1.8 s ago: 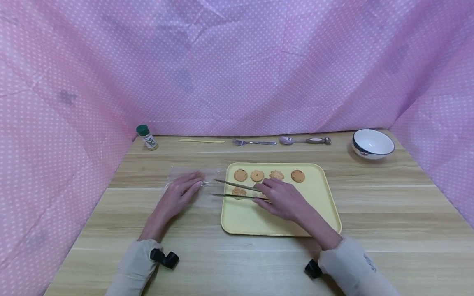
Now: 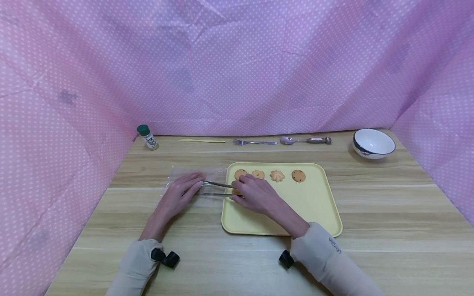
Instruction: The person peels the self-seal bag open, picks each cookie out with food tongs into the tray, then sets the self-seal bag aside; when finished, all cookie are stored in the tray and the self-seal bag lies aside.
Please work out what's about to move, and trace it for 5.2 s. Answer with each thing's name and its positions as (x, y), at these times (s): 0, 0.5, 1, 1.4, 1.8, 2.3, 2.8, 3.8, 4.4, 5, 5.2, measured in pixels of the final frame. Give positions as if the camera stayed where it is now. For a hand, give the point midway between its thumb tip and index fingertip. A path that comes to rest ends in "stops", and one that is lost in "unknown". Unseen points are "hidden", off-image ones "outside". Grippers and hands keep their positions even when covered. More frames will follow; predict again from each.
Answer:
metal food tongs: (224, 190) (224, 189) (223, 189) (223, 190) (224, 191) (227, 191) (236, 193) (252, 194) (263, 196) (278, 198) (282, 199)
plain round cookie: hidden hidden hidden hidden hidden hidden (202, 190) (216, 187) (228, 187) (242, 187) (246, 188)
right hand: (232, 196) (231, 196) (230, 195) (231, 197) (232, 198) (235, 199) (240, 198) (256, 199) (270, 201) (283, 203) (289, 204)

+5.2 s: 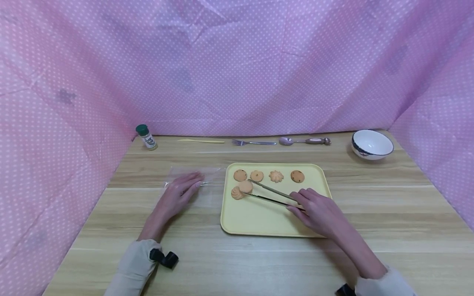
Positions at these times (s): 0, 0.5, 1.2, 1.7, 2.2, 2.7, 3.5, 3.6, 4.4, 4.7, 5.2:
metal food tongs: (281, 199) (291, 201) (293, 205) (293, 206) (293, 207) (294, 206) (336, 186) (342, 185) (356, 189) stops
plain round cookie: (245, 187) (254, 188) (256, 192) stops
right hand: (288, 204) (298, 207) (301, 212) (299, 212) (300, 212) (302, 211) (346, 198) (352, 198) (365, 204) stops

